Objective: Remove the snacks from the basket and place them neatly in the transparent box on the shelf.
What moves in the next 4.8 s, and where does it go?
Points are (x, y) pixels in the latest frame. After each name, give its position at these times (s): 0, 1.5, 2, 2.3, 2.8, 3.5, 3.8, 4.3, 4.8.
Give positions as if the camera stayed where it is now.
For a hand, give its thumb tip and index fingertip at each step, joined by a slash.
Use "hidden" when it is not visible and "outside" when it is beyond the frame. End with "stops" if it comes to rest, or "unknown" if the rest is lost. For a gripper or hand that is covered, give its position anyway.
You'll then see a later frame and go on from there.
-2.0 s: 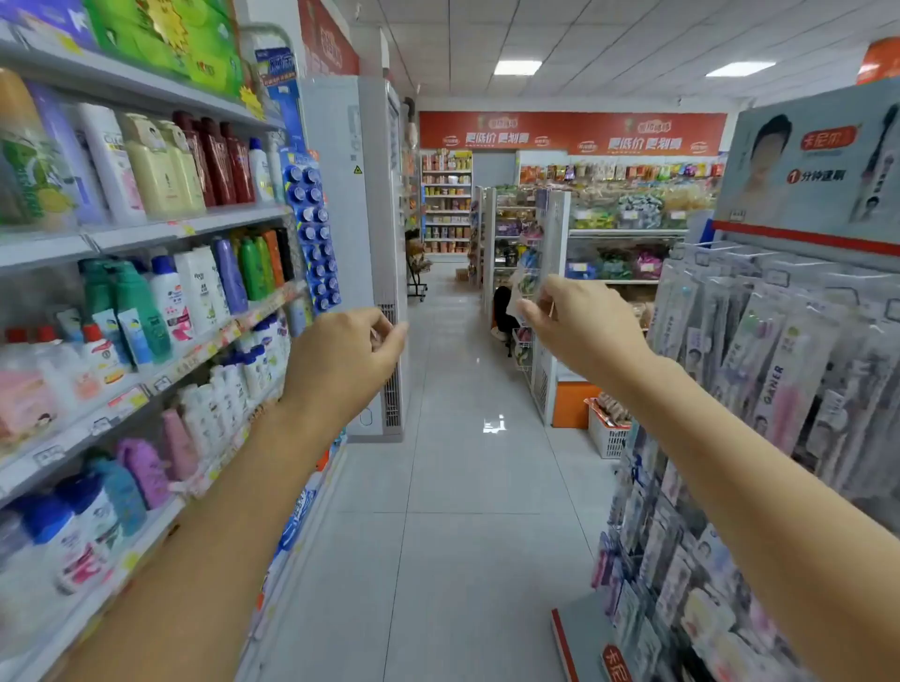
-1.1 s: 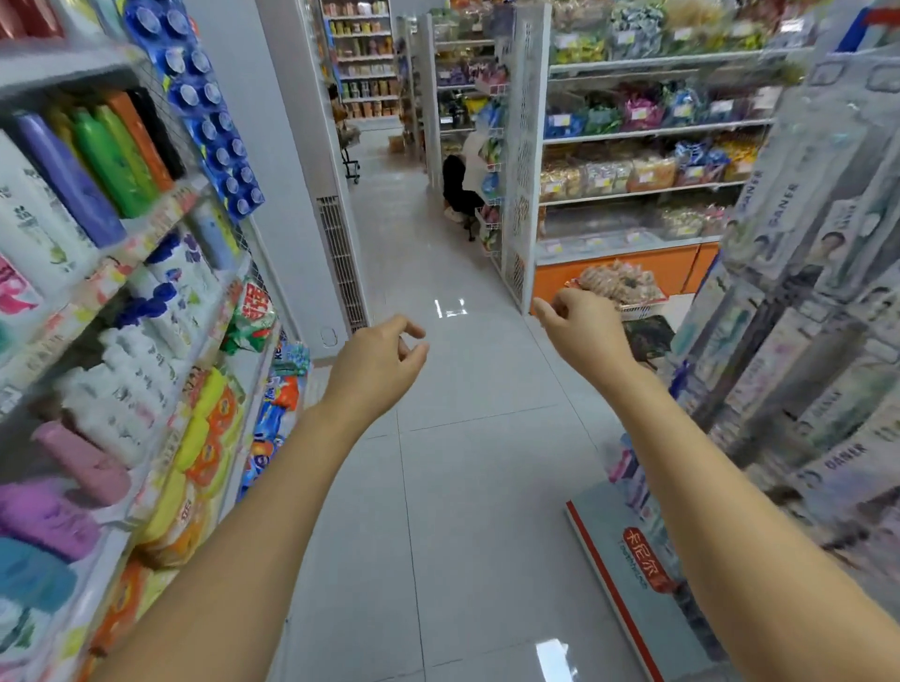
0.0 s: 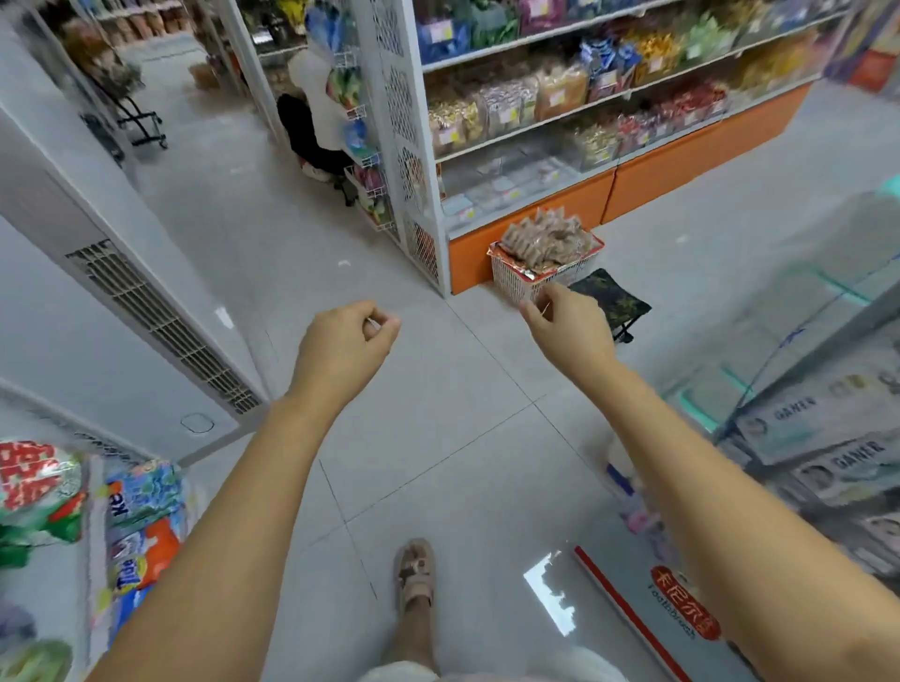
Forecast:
left hand: (391, 318)/(388, 336) (576, 122)/(573, 130) (576, 110)/(571, 119) (579, 105)/(575, 113) (578, 121)/(572, 125) (546, 186)/(539, 191) (531, 213)/(517, 226) (519, 226)/(512, 233) (529, 213)/(526, 220)
right hand: (524, 301)/(539, 315) (654, 157)/(653, 170) (648, 127)/(651, 137) (651, 129)/(647, 128) (641, 123)/(640, 125) (579, 177)/(571, 173) (554, 202)/(552, 204) (542, 216)/(550, 211) (545, 203)/(553, 206)

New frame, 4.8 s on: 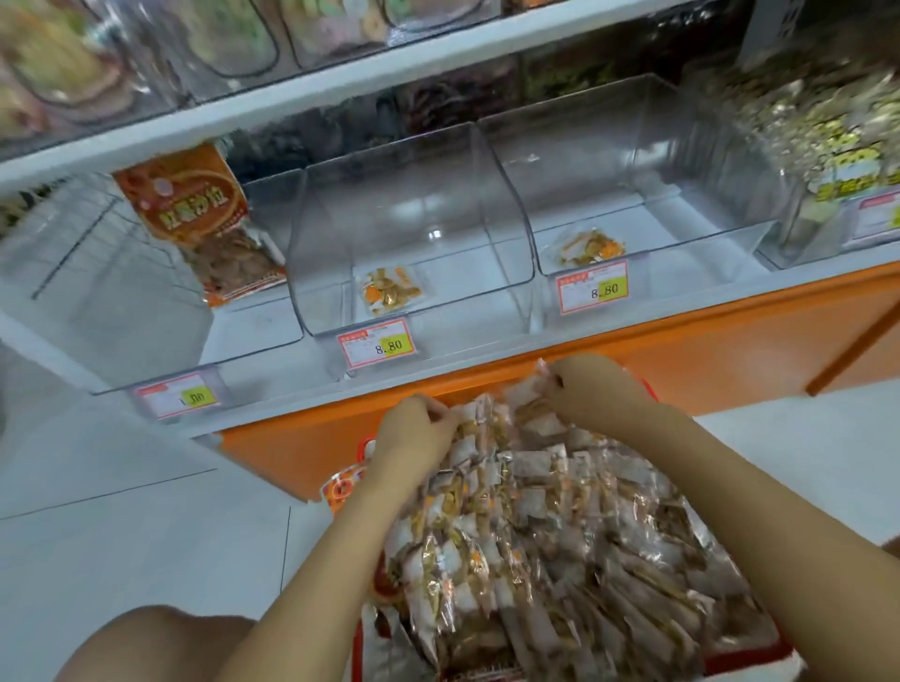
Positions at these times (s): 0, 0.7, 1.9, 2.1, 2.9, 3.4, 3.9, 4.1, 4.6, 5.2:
clear snack packet with orange print: (532, 394) (497, 404) (400, 197) (365, 206) (364, 224) (355, 225) (342, 220) (342, 220) hidden hidden
clear snack packet with orange print: (390, 290) (390, 290) (390, 290) (390, 290) (390, 290) (390, 290) (391, 290) (374, 297) (370, 230) (370, 237)
left hand: (460, 404)/(448, 421) (441, 359)/(468, 361) (372, 195)/(377, 209) (349, 208)/(337, 194) (298, 216)/(306, 226) (297, 219)/(308, 226) (296, 218)/(307, 221) (295, 220)/(307, 223) (295, 216)/(308, 219) (295, 215)/(305, 215)
right hand: (539, 374)/(562, 401) (529, 311)/(519, 352) (413, 206)/(425, 217) (409, 241)/(415, 241) (372, 237)/(394, 235) (376, 244)/(382, 234) (380, 272)/(419, 261) (379, 295)/(412, 279) (371, 234)/(366, 214) (369, 268)/(401, 226)

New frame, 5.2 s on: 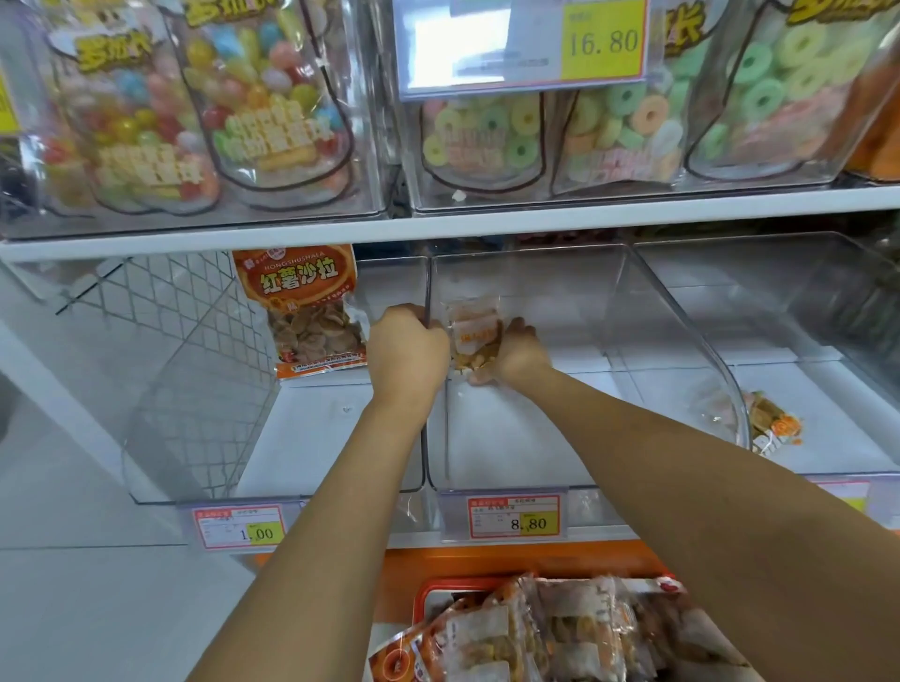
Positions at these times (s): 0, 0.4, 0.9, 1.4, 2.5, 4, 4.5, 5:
clear snack packet with orange print: hidden hidden hidden hidden (597, 656) (493, 350) (477, 351) (490, 365)
left hand: (428, 320)/(433, 318) (427, 318)/(434, 320) (428, 320)/(436, 324) (443, 371)/(425, 377) (576, 577)/(507, 618) unknown
right hand: (470, 376)/(511, 334) (467, 364)/(492, 355) (456, 346)/(487, 354) (508, 484)/(572, 501) (652, 584)/(586, 620) (508, 358)/(510, 346) (478, 375)/(508, 368) (515, 368)/(536, 387)

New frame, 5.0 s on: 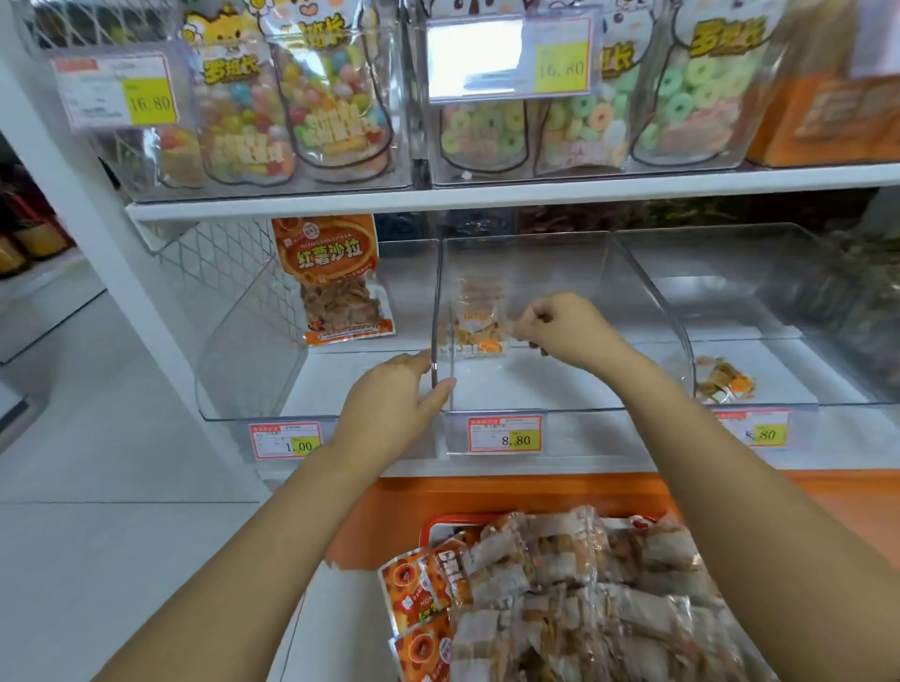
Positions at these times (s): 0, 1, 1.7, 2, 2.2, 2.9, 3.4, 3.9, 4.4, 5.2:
clear snack packet with orange print: hidden (627, 540) (637, 464) (609, 420) (533, 405) (500, 333) (481, 337) stops
left hand: (451, 370)/(441, 342) (499, 438)/(481, 418) (611, 393)/(585, 439) (556, 347)/(556, 408) (499, 316)/(478, 377) (443, 355)/(444, 342) (445, 354)/(445, 337) (455, 401)/(435, 368) (406, 434)/(425, 409) (431, 420)/(420, 412)
right hand: (512, 327)/(530, 344) (630, 553)/(619, 536) (708, 408)/(652, 462) (685, 362)/(623, 414) (574, 375)/(561, 387) (497, 342)/(518, 338) (472, 344)/(497, 336) (481, 369)/(516, 393) (486, 606)/(463, 578) (551, 577)/(499, 510)

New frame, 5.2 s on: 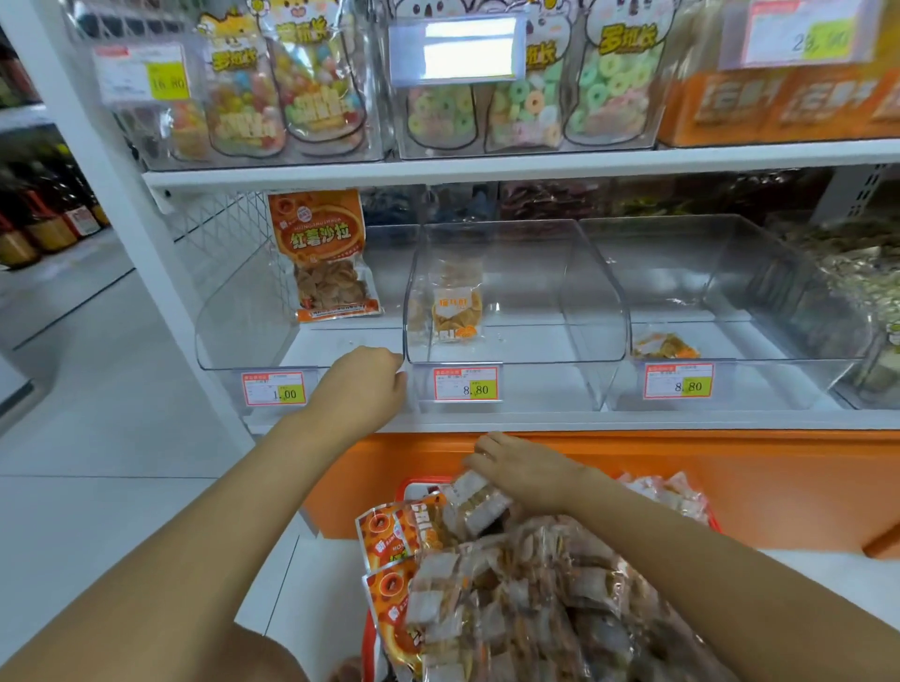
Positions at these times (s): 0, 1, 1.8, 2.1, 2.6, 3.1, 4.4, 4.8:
clear snack packet with orange print: (475, 503) (528, 386) (471, 327) (414, 347) (484, 282) (469, 319) (455, 314) (455, 314)
clear snack packet with orange print: hidden hidden hidden hidden hidden hidden (464, 510) (488, 479)
left hand: (400, 364)/(392, 361) (490, 339)/(483, 360) (424, 258)/(416, 314) (416, 245)/(397, 301) (402, 312)/(393, 321) (414, 341)/(406, 342) (387, 378)/(378, 380) (433, 453)/(419, 447)
right hand: (508, 515)/(464, 458) (593, 315)/(510, 374) (518, 278)/(471, 310) (441, 320)/(433, 351) (481, 294)/(487, 298) (470, 327)/(485, 325) (474, 489)/(453, 485) (491, 436)/(483, 443)

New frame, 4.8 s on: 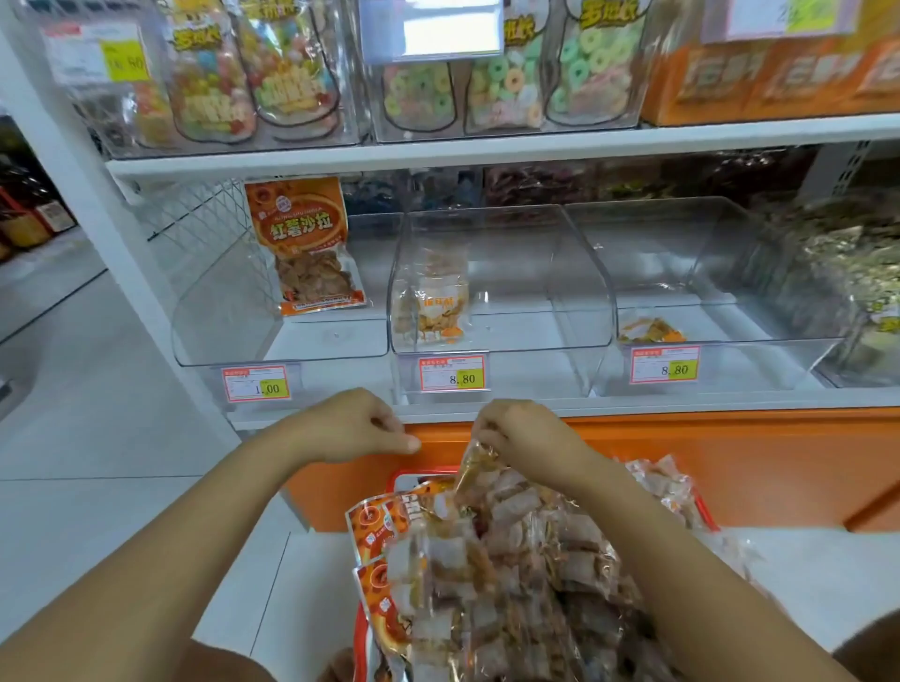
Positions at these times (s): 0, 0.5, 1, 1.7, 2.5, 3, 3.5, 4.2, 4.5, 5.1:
clear snack packet with orange print: (478, 470) (504, 383) (530, 345) (509, 252) (443, 317) (445, 314) (445, 314) (445, 314) (445, 314) hidden
clear snack packet with orange print: hidden hidden hidden hidden hidden hidden hidden (474, 464) (509, 387) (454, 316)
left hand: (422, 445)/(408, 440) (464, 336)/(480, 386) (476, 281)/(478, 350) (402, 283)/(398, 279) (396, 315)/(389, 296) (395, 310)/(380, 347) (423, 587)/(423, 527) (467, 482)/(454, 485) (477, 347)/(481, 370) (432, 241)/(426, 278)
right hand: (480, 426)/(473, 434) (537, 328)/(527, 384) (586, 295)/(592, 349) (498, 269)/(511, 270) (441, 326)/(457, 319) (446, 335)/(491, 353) (511, 502)/(508, 507) (494, 413)/(486, 419) (553, 346)/(552, 387) (472, 286)/(473, 262)

